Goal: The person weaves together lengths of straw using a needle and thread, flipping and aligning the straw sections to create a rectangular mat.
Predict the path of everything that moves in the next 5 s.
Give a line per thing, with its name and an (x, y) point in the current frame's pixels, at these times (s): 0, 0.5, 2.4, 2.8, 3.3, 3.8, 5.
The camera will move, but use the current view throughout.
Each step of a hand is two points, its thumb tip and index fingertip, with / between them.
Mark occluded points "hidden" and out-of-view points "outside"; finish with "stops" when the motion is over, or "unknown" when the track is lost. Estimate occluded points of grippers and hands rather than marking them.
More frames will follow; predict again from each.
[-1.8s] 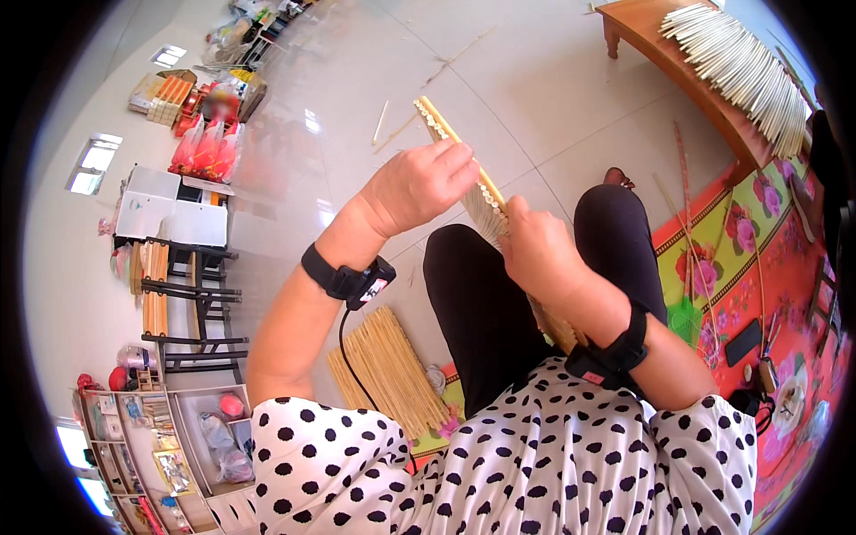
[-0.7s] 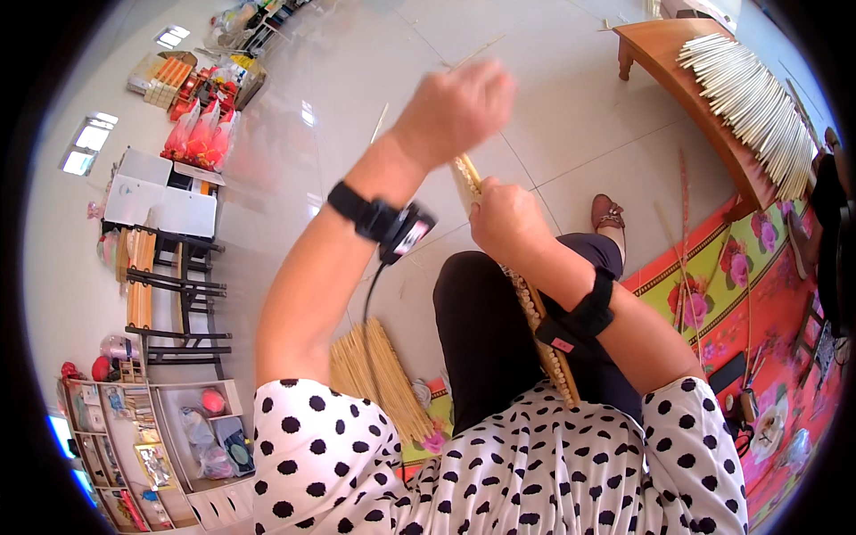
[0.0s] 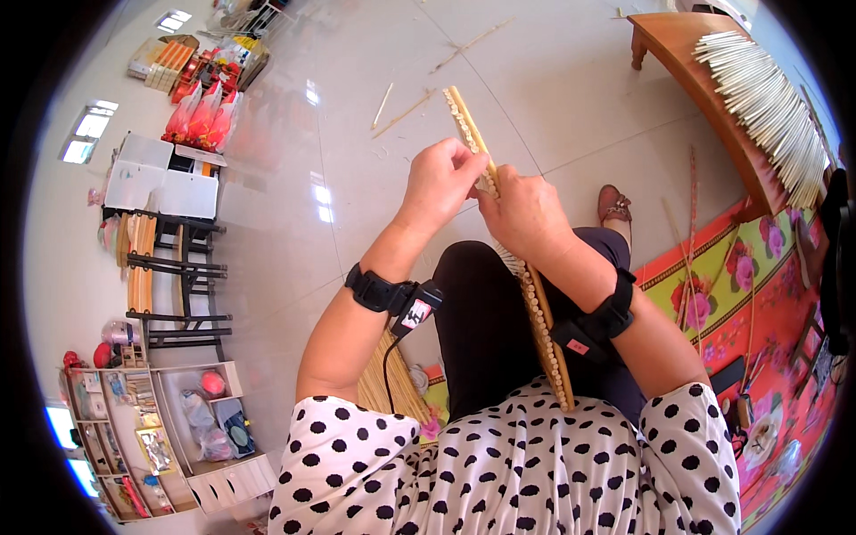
straw mat with trimmed edges: (515, 254) (516, 253) (518, 253) (520, 253) (535, 191) (605, 115) (509, 162)
left hand: (486, 154)/(477, 169) (474, 159)/(471, 163) (410, 120)/(417, 105) (445, 181)/(458, 145) (407, 192)/(382, 174) (322, 174)/(345, 162) (342, 210)/(384, 202)
right hand: (485, 196)/(506, 189) (484, 200)/(505, 192) (496, 201)/(507, 192) (497, 200)/(509, 190) (616, 175)/(622, 143) (826, 238)/(823, 198) (711, 99)/(698, 87)

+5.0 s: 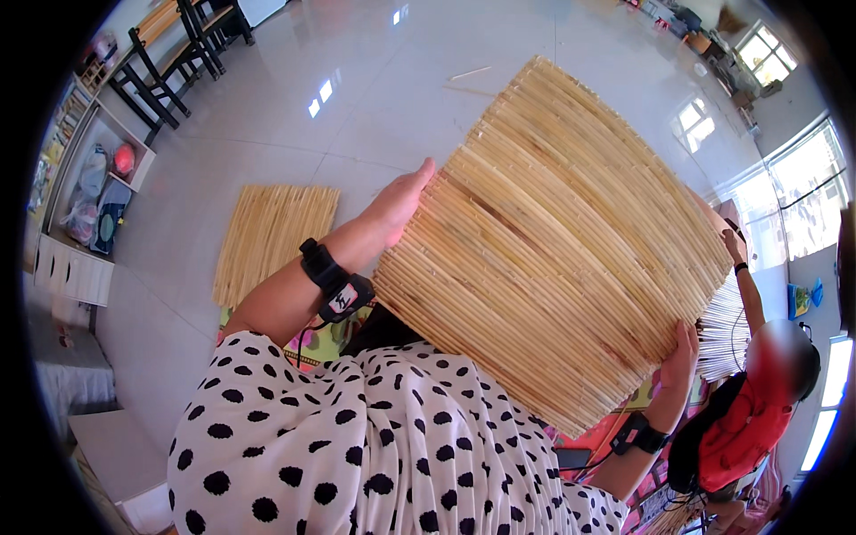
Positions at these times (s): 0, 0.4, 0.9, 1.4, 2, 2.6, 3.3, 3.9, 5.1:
straw mat with trimmed edges: (555, 247) (558, 243) (574, 240) (567, 214) (541, 220) (538, 229) (540, 229) (545, 227) (548, 224)
left hand: (430, 159)/(455, 183) (431, 146)/(468, 177) (424, 182)/(466, 197) (398, 182)/(442, 184) (411, 160)/(434, 180) (440, 194)/(445, 179) (444, 194)/(451, 183) (444, 158)/(452, 169) (477, 89)/(477, 103)
right hand: (682, 324)/(681, 310) (693, 331)/(685, 320) (719, 346)/(709, 336) (701, 339)/(691, 327) (702, 273)/(690, 265) (687, 278)/(678, 274) (680, 278)/(671, 276) (692, 296)/(669, 278) (690, 295)/(671, 275)

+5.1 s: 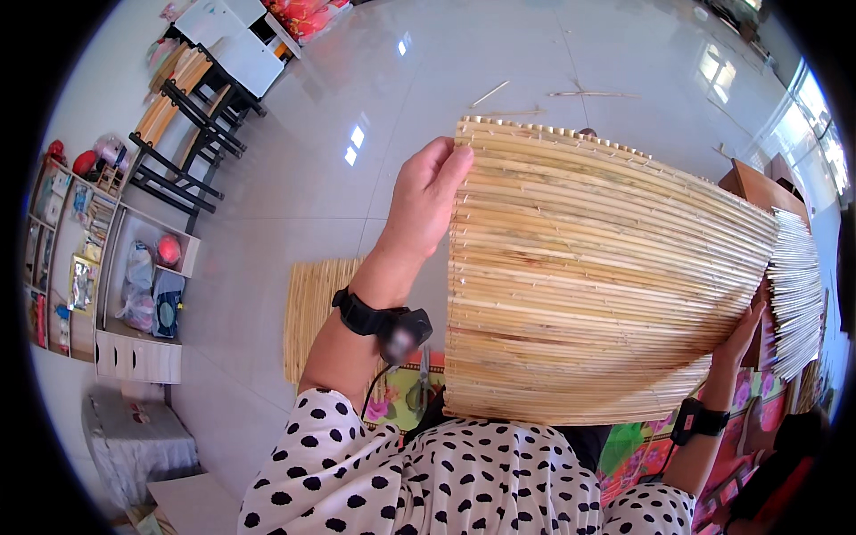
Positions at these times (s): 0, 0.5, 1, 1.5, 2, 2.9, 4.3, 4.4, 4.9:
straw mat with trimmed edges: (598, 274) (601, 275) (587, 285) (596, 305) (582, 325) (587, 322) (614, 304) (614, 303) (623, 298)
straw mat with ragged edges: (316, 318) (316, 318) (316, 318) (316, 318) (316, 318) (316, 318) (316, 318) (316, 318) (331, 333)
left hand: (467, 147)/(474, 162) (470, 117)/(487, 132) (452, 157)/(486, 176) (483, 264)/(504, 271) (492, 287)/(500, 289) (489, 341)/(489, 331) (441, 364)/(451, 372) (411, 373)/(417, 378) (366, 392)/(368, 395)
right hand: (765, 304)/(743, 281) (762, 300)/(743, 282) (755, 290)/(739, 273) (729, 286)/(716, 284) (701, 301)/(695, 305) (692, 379)/(681, 386) (700, 379)/(693, 383) stops

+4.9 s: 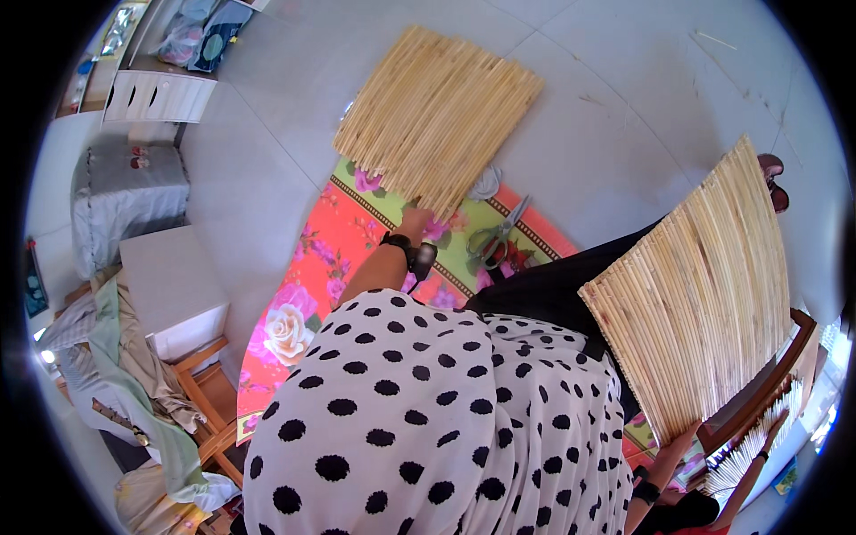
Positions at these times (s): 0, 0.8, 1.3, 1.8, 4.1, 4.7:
straw mat with trimmed edges: (702, 301) (699, 293) (679, 278) (678, 280) hidden hidden
straw mat with ragged edges: (436, 120) (439, 114) (454, 74) outside (699, 234) (709, 242)
left hand: (433, 204)/(430, 206) (438, 185)/(444, 190) (432, 150)/(432, 140) (508, 106)/(507, 73) unknown
right hand: (701, 419)/(688, 416) (700, 417)/(690, 407) (689, 406)/(676, 403) (686, 404)/(673, 396) (702, 367)/(691, 366) (708, 373)/(699, 364)

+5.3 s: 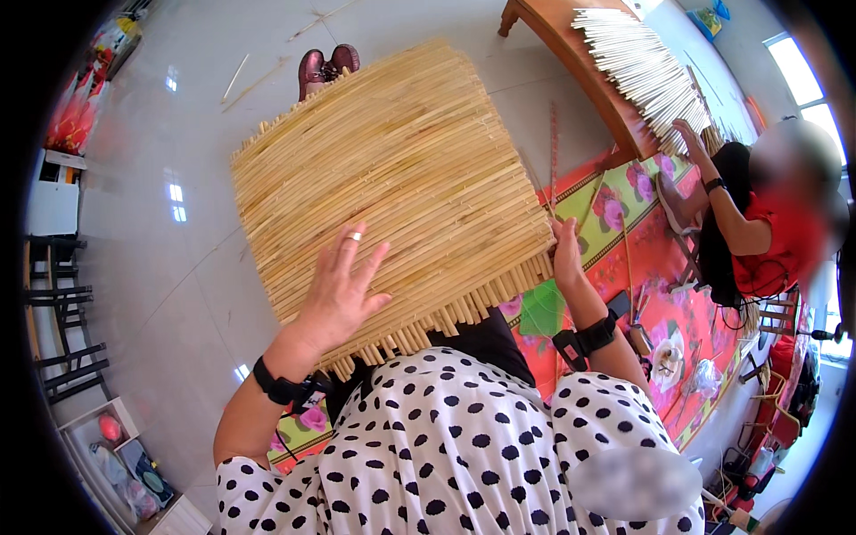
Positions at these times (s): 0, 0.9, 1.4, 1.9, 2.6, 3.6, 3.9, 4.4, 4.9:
straw mat with ragged edges: (391, 207) (321, 228) (324, 213) (357, 208) (370, 173) (414, 163) (413, 161) (302, 195) (375, 189)
left hand: (381, 295)/(384, 246) (252, 252)/(261, 250) (273, 245)/(284, 253) (269, 249)/(276, 259) (239, 254)/(241, 245) (249, 231)/(278, 221) (263, 229)/(283, 222) (271, 256)/(276, 265) (263, 286)/(277, 283)
right hand: (569, 216)/(534, 218) (552, 221)/(542, 222) (537, 200)/(535, 180) (505, 152)/(513, 157) (521, 159)/(532, 141) (563, 146)/(558, 169) (569, 141)/(560, 163) (611, 152)/(595, 161) (626, 170)/(606, 173)

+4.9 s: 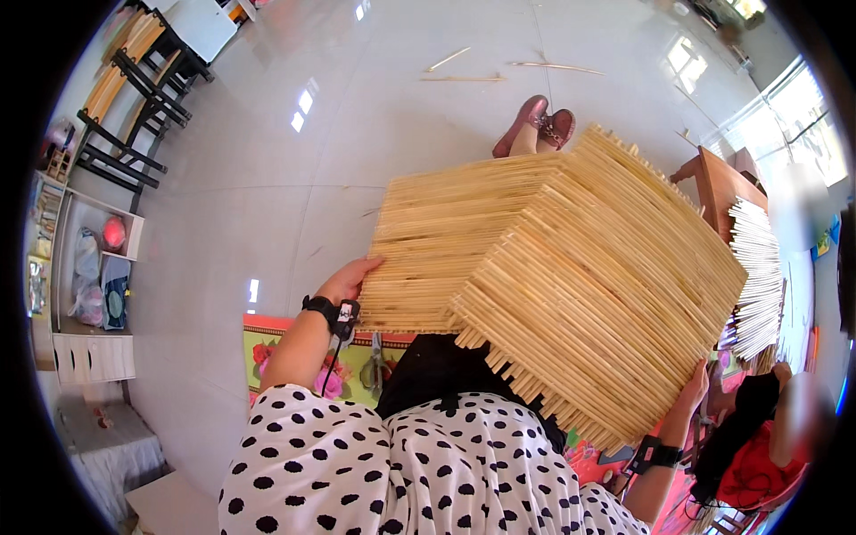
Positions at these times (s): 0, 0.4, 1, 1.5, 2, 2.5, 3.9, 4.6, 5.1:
straw mat with trimmed edges: (461, 241) (406, 216) (355, 110) (592, 256) (616, 263) (599, 262) (276, 236) (233, 298) (253, 318)
straw mat with ragged edges: (602, 288) (618, 301) (564, 294) (550, 272) stops
scrap of white thread: hidden (313, 205) (211, 151) (436, 187) (478, 210) (591, 212) hidden hidden hidden
left hand: (382, 256)/(393, 261) (322, 258)/(325, 237) (249, 223)/(243, 190) (427, 277)/(428, 231) (465, 308)/(459, 251) (462, 307)/(460, 255) (269, 287)/(257, 286) (238, 335)/(240, 337) (280, 357)/(281, 361)
right hand: (707, 357)/(691, 350) (696, 382)/(682, 375) (672, 331)/(655, 329) (655, 330)/(652, 332) (606, 233)/(609, 210) (603, 219)/(610, 216) (652, 339)/(650, 343) (666, 325)/(662, 329) (668, 320)/(666, 321)

